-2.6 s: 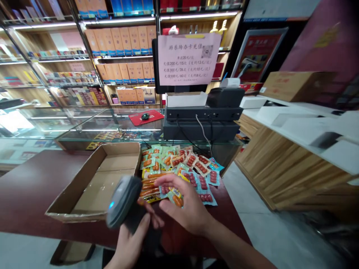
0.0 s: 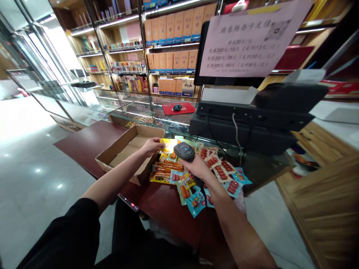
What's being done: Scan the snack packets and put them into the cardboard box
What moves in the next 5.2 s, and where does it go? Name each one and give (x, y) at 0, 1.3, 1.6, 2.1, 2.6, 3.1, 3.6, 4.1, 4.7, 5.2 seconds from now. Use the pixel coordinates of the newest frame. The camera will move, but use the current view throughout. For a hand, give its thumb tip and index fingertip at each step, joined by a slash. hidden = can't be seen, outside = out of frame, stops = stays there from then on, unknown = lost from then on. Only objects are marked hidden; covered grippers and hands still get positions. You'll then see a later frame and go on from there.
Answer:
handheld barcode scanner: (185, 153) (186, 153) (186, 154) (191, 151) (191, 151) (203, 147) (221, 163) (215, 174) (203, 176) (203, 175)
small yellow snack packet: (168, 144) (154, 142) (151, 145) (138, 140) (139, 141) (135, 138) stops
small yellow snack packet: (189, 180) (189, 180) (189, 180) (189, 180) (189, 180) (189, 180) (194, 177) (188, 162) (182, 155) (181, 155)
left hand: (169, 145)/(164, 144) (154, 141)/(150, 141) (152, 144)/(148, 143) (136, 138)/(135, 137) (140, 142)/(138, 143) (156, 135)/(156, 134) (191, 185)/(187, 173) (187, 166)/(182, 159) (183, 155)/(176, 153) (183, 155)/(179, 153)
right hand: (180, 161)/(181, 160) (178, 160)/(183, 165) (179, 160)/(181, 164) (183, 158)/(186, 162) (183, 158)/(186, 163) (195, 154)/(196, 157) (211, 171)/(214, 179) (204, 183)/(206, 186) (193, 183)/(197, 189) (193, 182)/(198, 190)

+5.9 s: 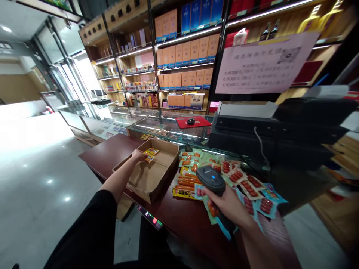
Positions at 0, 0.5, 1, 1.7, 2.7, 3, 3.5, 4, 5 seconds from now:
handheld barcode scanner: (211, 180) (211, 180) (275, 201) (279, 215) (268, 212) (282, 214) (278, 216) (230, 197) (216, 195)
small yellow snack packet: hidden hidden hidden hidden hidden hidden (226, 167) (201, 169) (164, 152)
left hand: (149, 155)/(146, 155) (146, 155)/(145, 154) (204, 159)/(203, 156) (205, 173)/(207, 173) (211, 181)/(220, 178) (244, 184)/(239, 176) (227, 173)/(224, 166) (200, 171)/(195, 168) (165, 151)/(160, 151)
right hand: (203, 188)/(205, 194) (203, 188)/(205, 193) (259, 207)/(260, 212) (264, 221)/(269, 228) (255, 215)/(256, 222) (267, 219)/(270, 228) (265, 221)/(265, 224) (223, 206)/(222, 204) (208, 205)/(212, 209)

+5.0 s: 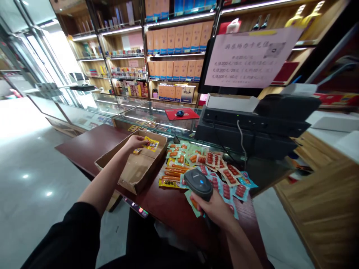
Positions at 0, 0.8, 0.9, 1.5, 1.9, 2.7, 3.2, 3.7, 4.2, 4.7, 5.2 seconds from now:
handheld barcode scanner: (199, 184) (199, 184) (209, 186) (260, 213) (249, 207) (211, 186) (212, 187) (205, 185) (200, 184) (224, 190) (258, 210)
small yellow snack packet: (151, 143) (138, 147) stops
small yellow snack packet: hidden hidden hidden hidden (212, 156) (188, 166) (189, 166) (150, 158) (129, 153) stops
left hand: (152, 143)/(147, 142) (155, 143)/(155, 142) (170, 146)/(170, 145) (213, 168)/(213, 157) (208, 159)/(210, 158) (187, 166)/(180, 163) (187, 166)/(181, 163) unknown
right hand: (190, 193)/(194, 197) (192, 193)/(197, 197) (200, 196)/(205, 199) (246, 219)/(248, 223) (238, 214)/(237, 211) (204, 195)/(202, 191) (204, 195)/(202, 191) (197, 194)/(201, 199) (193, 192)/(198, 197) (214, 198)/(216, 200) (247, 216)/(247, 221)

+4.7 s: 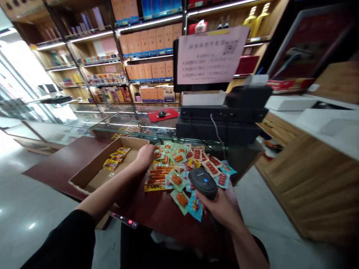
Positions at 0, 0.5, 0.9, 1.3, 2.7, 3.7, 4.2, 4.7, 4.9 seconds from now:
handheld barcode scanner: (203, 183) (234, 196) (227, 193) (218, 189) (177, 177) (225, 164) (211, 164) (197, 163) (193, 162)
small yellow snack packet: (194, 164) (197, 165) (196, 160) (194, 164) (113, 147) (116, 160) stops
small yellow snack packet: hidden hidden hidden hidden hidden hidden (200, 152) (175, 151) (171, 152)
left hand: (158, 154)/(158, 152) (199, 167)/(193, 162) (199, 163)/(193, 160) (195, 166)/(189, 162) (117, 149)/(114, 146) (197, 157)/(198, 153) (196, 158)/(197, 157) (174, 151)/(171, 150) (170, 152)/(168, 151)
right hand: (195, 193)/(198, 194) (226, 203)/(227, 208) (219, 201)/(220, 204) (210, 197)/(209, 193) (171, 186)/(174, 188) (218, 172)/(220, 176) unknown

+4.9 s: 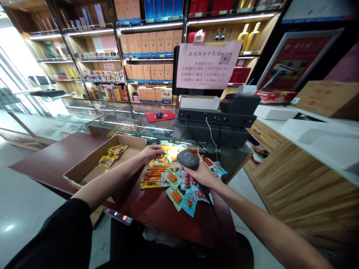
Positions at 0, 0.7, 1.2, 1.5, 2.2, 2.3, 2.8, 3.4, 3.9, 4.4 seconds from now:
handheld barcode scanner: (188, 160) (161, 158) (156, 157) (171, 157) (232, 173) (233, 174) (229, 173) (199, 166) (187, 164) hidden
small yellow snack packet: (168, 150) (110, 148) (108, 150) (109, 151) (114, 153) stops
small yellow snack packet: hidden hidden hidden hidden (211, 170) (211, 170) (203, 160) (177, 155) (148, 149) (102, 150)
left hand: (166, 150)/(164, 150) (112, 147)/(112, 148) (105, 147)/(107, 146) (130, 144)/(131, 143) (208, 178)/(209, 168) (209, 181)/(208, 170) (198, 162)/(198, 160) (179, 156)/(175, 155) (150, 149)/(147, 147) (108, 152)/(104, 149)
right hand: (182, 168)/(190, 174) (156, 168)/(162, 170) (152, 167)/(153, 166) (167, 166)/(168, 164) (225, 181)/(230, 187) (227, 182)/(231, 188) (222, 182)/(227, 188) (197, 176)/(194, 170) (184, 174)/(183, 169) unknown

